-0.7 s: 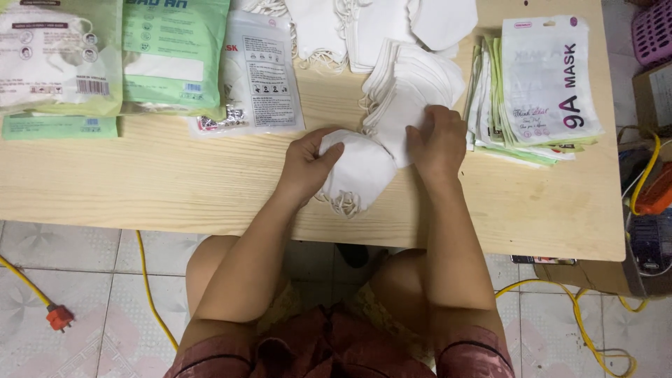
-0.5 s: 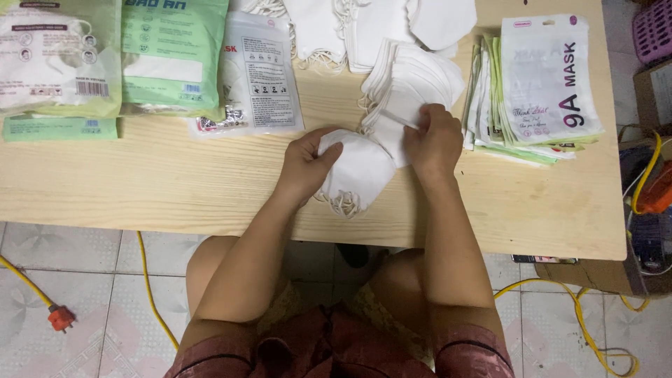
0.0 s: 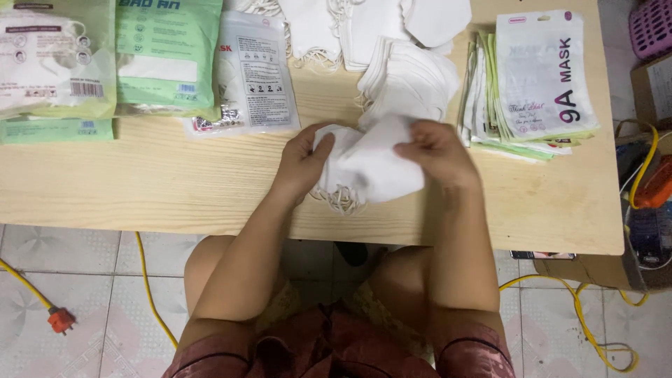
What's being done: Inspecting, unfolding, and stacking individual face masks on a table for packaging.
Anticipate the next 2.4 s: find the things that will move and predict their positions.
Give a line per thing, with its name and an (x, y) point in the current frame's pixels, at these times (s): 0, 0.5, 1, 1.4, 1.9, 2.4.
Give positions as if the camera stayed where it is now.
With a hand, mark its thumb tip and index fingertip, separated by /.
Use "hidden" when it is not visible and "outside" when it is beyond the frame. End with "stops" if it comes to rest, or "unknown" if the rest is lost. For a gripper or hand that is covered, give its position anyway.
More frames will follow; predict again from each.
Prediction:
stack of white face masks: (344, 168) (337, 154) (348, 187) (344, 173) (345, 170) (350, 178)
left hand: (330, 133)/(335, 122) (326, 146)/(315, 118) (321, 140)/(324, 130) (314, 136)/(333, 132) (310, 131)/(337, 134) (315, 146)/(332, 164)
right hand: (394, 148)/(408, 141) (366, 160)/(368, 132) (362, 181)/(361, 159) (350, 190)/(363, 152) (350, 181)/(358, 158) (354, 188)/(357, 170)

